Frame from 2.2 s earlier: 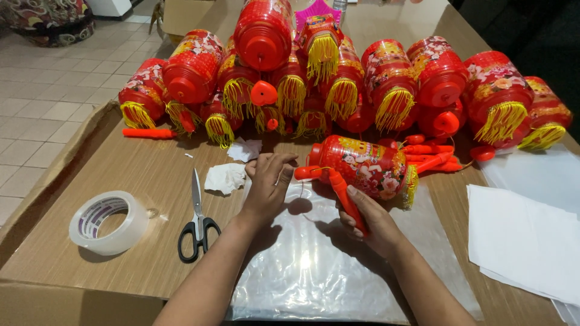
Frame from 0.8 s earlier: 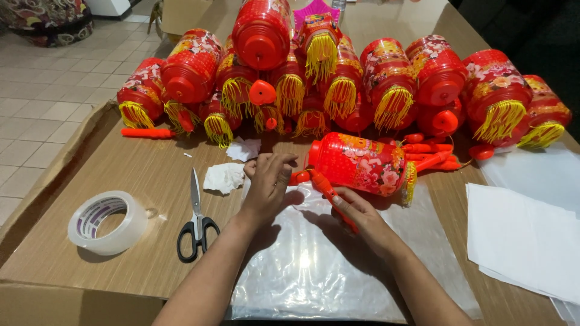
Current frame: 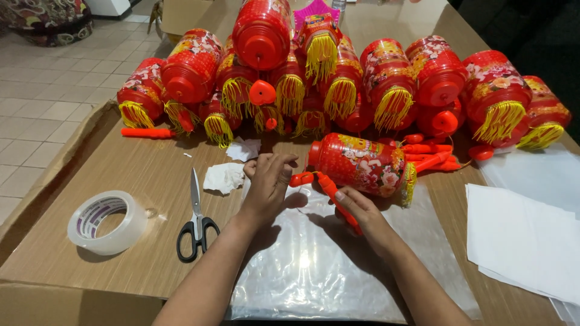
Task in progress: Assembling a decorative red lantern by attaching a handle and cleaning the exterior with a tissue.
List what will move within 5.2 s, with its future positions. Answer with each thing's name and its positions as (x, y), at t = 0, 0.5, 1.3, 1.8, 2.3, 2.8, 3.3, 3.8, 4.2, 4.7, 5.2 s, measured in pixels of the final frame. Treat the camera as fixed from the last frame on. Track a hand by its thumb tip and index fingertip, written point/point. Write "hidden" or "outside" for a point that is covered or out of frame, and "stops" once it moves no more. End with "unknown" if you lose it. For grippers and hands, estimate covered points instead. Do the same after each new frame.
red tube lantern handle: (340, 203) (337, 195) (338, 194) (337, 196) (326, 202) (331, 204) (336, 199) (329, 199) stops
small red handle cap on wire: (320, 177) (319, 169) (317, 181) (316, 183) (308, 188) (304, 193) (309, 191) (304, 188) stops
red plastic heart pendant: (302, 179) (302, 174) (302, 179) (301, 185) hidden hidden hidden (295, 191) hidden hidden hidden
left hand: (287, 169)/(297, 160) (288, 169)/(297, 158) (288, 170)/(296, 160) (292, 171)/(300, 162) (316, 194)/(315, 187) (315, 198)/(309, 192) (319, 196)/(310, 193) (316, 200)/(311, 184) (314, 191)/(309, 182) (311, 190)/(302, 190) (314, 193)/(306, 193)
right hand: (337, 192)/(328, 201) (341, 192)/(328, 191) (326, 203)/(333, 198) (327, 202)/(329, 197) (327, 211)/(317, 200) (326, 214)/(325, 195) (331, 209)/(330, 192) (325, 209)/(324, 187) (326, 199)/(322, 190) (326, 204)/(327, 192) (323, 204)/(324, 194)

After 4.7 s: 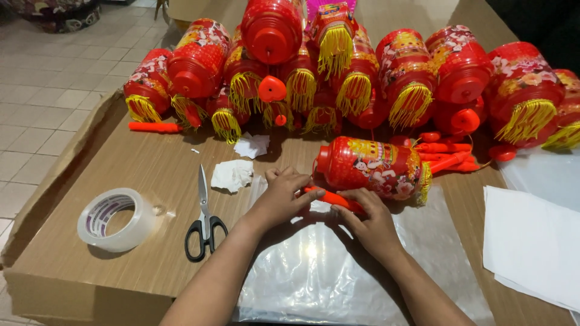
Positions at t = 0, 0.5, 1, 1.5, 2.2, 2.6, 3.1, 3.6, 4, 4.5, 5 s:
red tube lantern handle: (339, 200) (338, 201) (342, 206) (343, 200) (355, 199) (354, 199) (356, 197) (356, 198) (355, 198) (361, 196) (368, 193)
small red handle cap on wire: (313, 190) (312, 190) (312, 192) (317, 187) (328, 204) (333, 241) stops
small dark battery: hidden hidden hidden hidden (334, 194) (330, 196) (274, 152) (272, 159) stops
left hand: (322, 193)/(312, 192) (325, 197)/(316, 195) (324, 191)/(306, 199) (322, 192)/(322, 183) (337, 219)/(331, 194) (331, 203)/(328, 194) (281, 152)/(273, 150) (277, 159)/(271, 156) (293, 160)/(286, 153) (333, 188)/(345, 202) (338, 196)/(350, 209)
right hand: (336, 209)/(338, 195) (334, 208)/(335, 197) (333, 214)/(337, 197) (338, 210)/(340, 195) (352, 207)/(354, 193) (350, 209)/(353, 193) (351, 207)/(353, 192) (350, 208)/(351, 193) (353, 208)/(354, 192) (360, 201)/(358, 192) (369, 198)/(362, 192)

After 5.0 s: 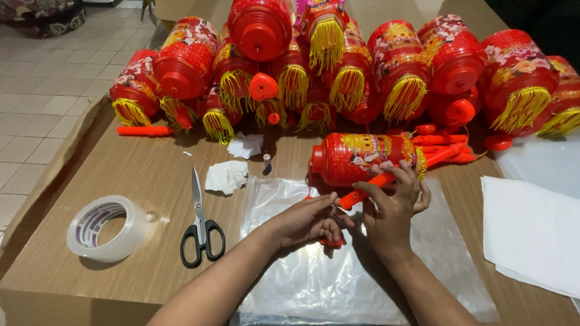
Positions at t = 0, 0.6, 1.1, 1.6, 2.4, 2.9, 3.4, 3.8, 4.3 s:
red tube lantern handle: (366, 189) (371, 183) (377, 179) (382, 173) (345, 218) (344, 227) (349, 201) (351, 194) (349, 195)
small red handle cap on wire: (333, 242) (333, 242) (333, 242) (333, 242) (333, 242) (333, 242) (329, 207) (325, 195) (322, 194)
small dark battery: hidden (338, 207) (339, 201) (245, 147) (255, 162) stops
left hand: (336, 193)/(348, 207) (337, 198)/(345, 206) (338, 202)/(342, 203) (256, 145)/(248, 140) (259, 165)/(254, 157) (311, 185)/(311, 176) (328, 220)/(327, 196) (329, 205)/(327, 192) (329, 203)/(325, 194)
right hand: (366, 194)/(359, 189) (366, 189)/(360, 185) (371, 184)/(365, 178) (368, 184)/(378, 170) (331, 233)/(331, 212) (338, 249)/(332, 229) (333, 221)/(330, 205) (354, 207)/(347, 191) (352, 207)/(344, 187)

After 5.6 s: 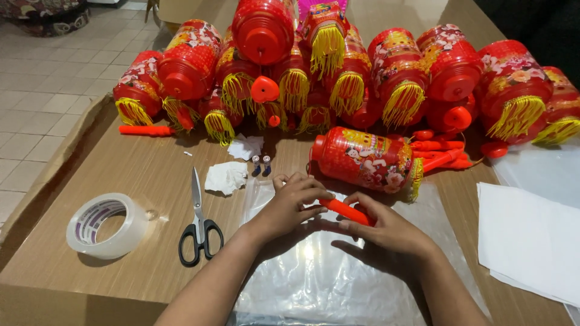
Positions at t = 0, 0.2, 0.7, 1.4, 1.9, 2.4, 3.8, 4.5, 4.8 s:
red tube lantern handle: (347, 211) (347, 211) (346, 209) (343, 205) (352, 205) (350, 200) (353, 216) stops
small red handle cap on wire: (324, 201) (323, 200) (319, 198) (316, 194) (318, 195) (319, 194) (335, 200) stops
left hand: (329, 213)/(332, 199) (324, 210)/(329, 200) (326, 212)/(325, 192) (323, 196)/(321, 192) (324, 193)/(319, 193) (321, 186)/(315, 197) (335, 214)/(327, 198) stops
right hand: (333, 227)/(332, 214) (336, 223)/(331, 217) (345, 212)/(339, 209) (350, 210)/(342, 212) (349, 216)/(349, 204) (349, 208)/(355, 197) (343, 209)/(341, 201) stops

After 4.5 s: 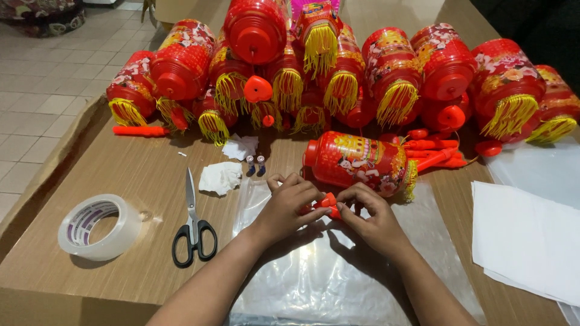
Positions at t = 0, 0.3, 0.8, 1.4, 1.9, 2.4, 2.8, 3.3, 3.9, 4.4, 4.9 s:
left hand: (329, 212)/(323, 200) (329, 211)/(323, 200) (330, 212)/(324, 201) (331, 211)/(327, 200) (329, 201)/(327, 192) (326, 197)/(326, 190) (333, 208)/(331, 198) stops
right hand: (337, 206)/(333, 199) (337, 206)/(334, 199) (338, 206)/(335, 201) (341, 207)/(339, 207) (356, 195)/(351, 192) (362, 189)/(357, 183) (345, 207)/(358, 195) (342, 212)/(355, 198) (341, 216)/(351, 202) stops

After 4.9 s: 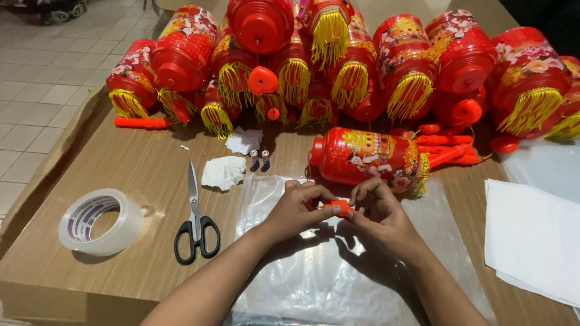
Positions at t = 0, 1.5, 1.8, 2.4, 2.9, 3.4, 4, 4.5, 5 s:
small red handle cap on wire: (340, 207) (337, 208) (337, 210) (337, 191) (333, 190) (338, 197) (339, 200) (332, 187) (334, 191)
left hand: (341, 212)/(337, 202) (340, 215)/(335, 203) (339, 218)/(336, 206) (338, 200)/(333, 191) (332, 200)/(329, 191) (336, 207)/(333, 199) (339, 208)/(332, 203) (330, 195)/(328, 189) (334, 196)/(330, 188)
right hand: (346, 215)/(359, 201) (348, 218)/(359, 205) (346, 218)/(359, 208) (352, 207)/(377, 205) (352, 204)/(344, 194) (351, 205)/(341, 202) (349, 207)/(343, 206) (357, 198)/(351, 194) (346, 203)/(342, 184)

